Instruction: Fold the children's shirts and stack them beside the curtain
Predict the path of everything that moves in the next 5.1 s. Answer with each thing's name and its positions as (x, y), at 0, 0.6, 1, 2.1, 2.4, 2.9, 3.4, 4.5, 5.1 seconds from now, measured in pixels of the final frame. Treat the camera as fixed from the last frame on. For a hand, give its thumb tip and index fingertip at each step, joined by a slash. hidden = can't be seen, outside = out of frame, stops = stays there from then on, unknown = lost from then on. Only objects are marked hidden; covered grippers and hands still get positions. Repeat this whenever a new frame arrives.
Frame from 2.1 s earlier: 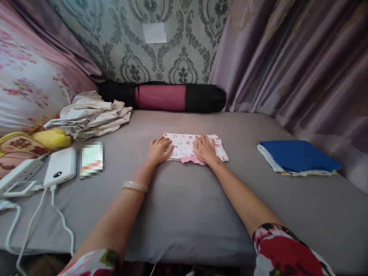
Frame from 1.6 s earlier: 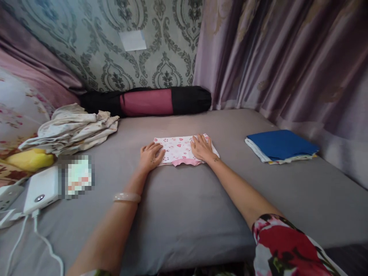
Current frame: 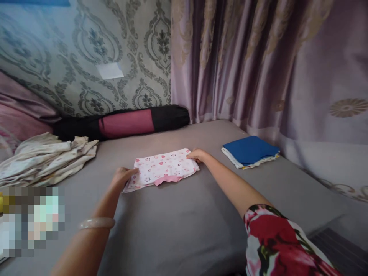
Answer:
white shirt with pink print and pink collar: (163, 168) (166, 167) (188, 153) (259, 137) (257, 139) (251, 143) (253, 142) (206, 150) (206, 150)
right hand: (187, 160)/(188, 159) (188, 159)/(192, 158) (206, 147)/(213, 146) (272, 129)/(271, 130) (271, 134)/(270, 133) (268, 136)/(269, 135) (268, 138)/(269, 136) (233, 144)/(236, 141) (227, 148)/(228, 141)

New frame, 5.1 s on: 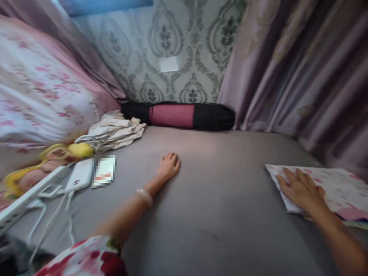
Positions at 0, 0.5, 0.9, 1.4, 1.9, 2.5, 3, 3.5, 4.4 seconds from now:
cream long-sleeved child's shirt: hidden hidden hidden (104, 129) (111, 126) (169, 140) (184, 156) (190, 159) (201, 151)
left hand: (179, 161)/(178, 157) (179, 161)/(177, 157) (162, 150)/(162, 153) unknown
right hand: (279, 176)/(282, 167) (250, 172)/(252, 165) (202, 167)/(205, 160) (202, 167)/(205, 160) (202, 167)/(205, 160) (203, 167)/(204, 161) (193, 163)/(194, 156) (204, 157)/(205, 157) (228, 134)/(221, 137)

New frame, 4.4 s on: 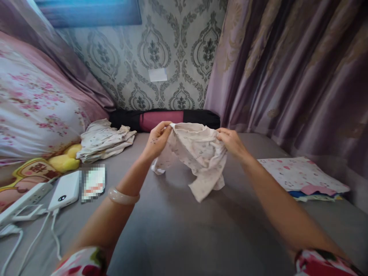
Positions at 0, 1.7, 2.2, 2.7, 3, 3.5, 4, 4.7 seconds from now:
cream long-sleeved child's shirt: (194, 151) (185, 130) (186, 131) (183, 129) (180, 136) (187, 184) (183, 183) (184, 179)
left hand: (174, 127)/(175, 127) (167, 106)/(166, 108) (165, 104)/(166, 107) (161, 106)/(162, 106) (150, 115)/(149, 109) (157, 128)/(155, 132) (169, 152)/(169, 153) (178, 148)/(176, 150)
right hand: (216, 134)/(211, 137) (211, 109)/(212, 113) (209, 105)/(210, 111) (209, 106)/(207, 111) (216, 115)/(213, 116) (207, 129)/(206, 132) (198, 153)/(200, 155) (193, 150)/(194, 149)

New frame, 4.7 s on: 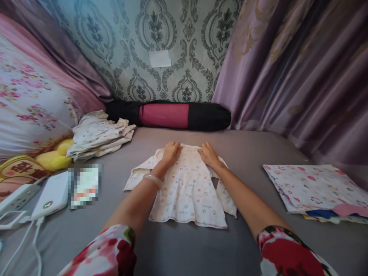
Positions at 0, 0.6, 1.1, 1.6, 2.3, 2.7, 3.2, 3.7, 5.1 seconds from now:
cream long-sleeved child's shirt: (187, 184) (188, 173) (192, 174) (195, 175) (195, 174) (193, 175) (188, 170) stops
left hand: (181, 147)/(180, 149) (181, 142)/(180, 142) (202, 152)/(206, 150) (205, 154)/(206, 150) (209, 157)/(207, 149) (213, 165)/(209, 151) (218, 178)/(214, 174) (221, 207)/(218, 205) (221, 204)/(219, 189)
right hand: (199, 150)/(200, 149) (197, 145)/(198, 144) (209, 139)/(209, 149) (219, 155)/(225, 160) (244, 152)/(246, 156) (253, 173)/(256, 169) (224, 157)/(222, 158) (218, 165)/(212, 165) (201, 156)/(207, 151)

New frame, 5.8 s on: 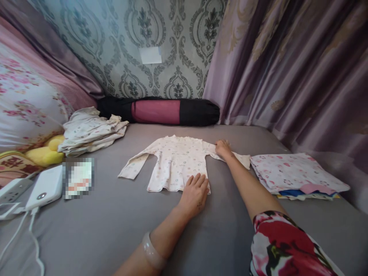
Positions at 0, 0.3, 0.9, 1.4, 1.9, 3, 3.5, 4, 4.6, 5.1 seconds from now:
cream long-sleeved child's shirt: (179, 163) (180, 162) (175, 163) (177, 165) (181, 160) (187, 160) (186, 160) (182, 162) stops
left hand: (208, 190)/(210, 181) (212, 194)/(212, 180) (187, 184)/(191, 177) (129, 166)/(123, 163) (132, 165)/(130, 164) (119, 152)/(113, 151) (115, 144)/(115, 142) (126, 144)/(125, 145) (159, 157)/(154, 156) (157, 157)/(155, 154)
right hand: (217, 145)/(215, 145) (206, 145)/(206, 142) (184, 148)/(188, 143) (182, 143)/(188, 138) (159, 144)/(159, 140) (156, 146)/(159, 140) (155, 146)/(159, 139) (157, 143)/(159, 139) (150, 189)/(148, 183) (153, 186)/(148, 183)

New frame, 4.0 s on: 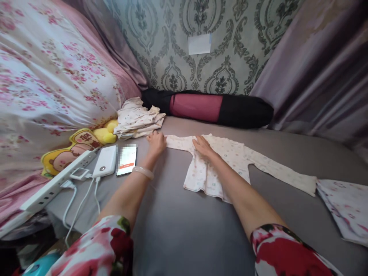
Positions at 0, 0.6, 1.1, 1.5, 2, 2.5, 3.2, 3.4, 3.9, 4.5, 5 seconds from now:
left hand: (165, 137)/(163, 137) (194, 155)/(188, 153) (192, 155)/(190, 151) (189, 153)/(190, 150) (187, 172)/(183, 169) (185, 176)/(181, 172) (217, 172)/(218, 164) (217, 162)/(215, 154) (217, 147)/(213, 140) stops
right hand: (194, 140)/(195, 137) (187, 188)/(184, 181) (189, 186)/(184, 181) (183, 184)/(178, 183) (248, 193)/(252, 199) (248, 199)/(256, 211) (221, 174)/(222, 163) (221, 163)/(223, 154) (220, 148)/(224, 142) (223, 146)/(226, 140) (240, 155)/(249, 152)

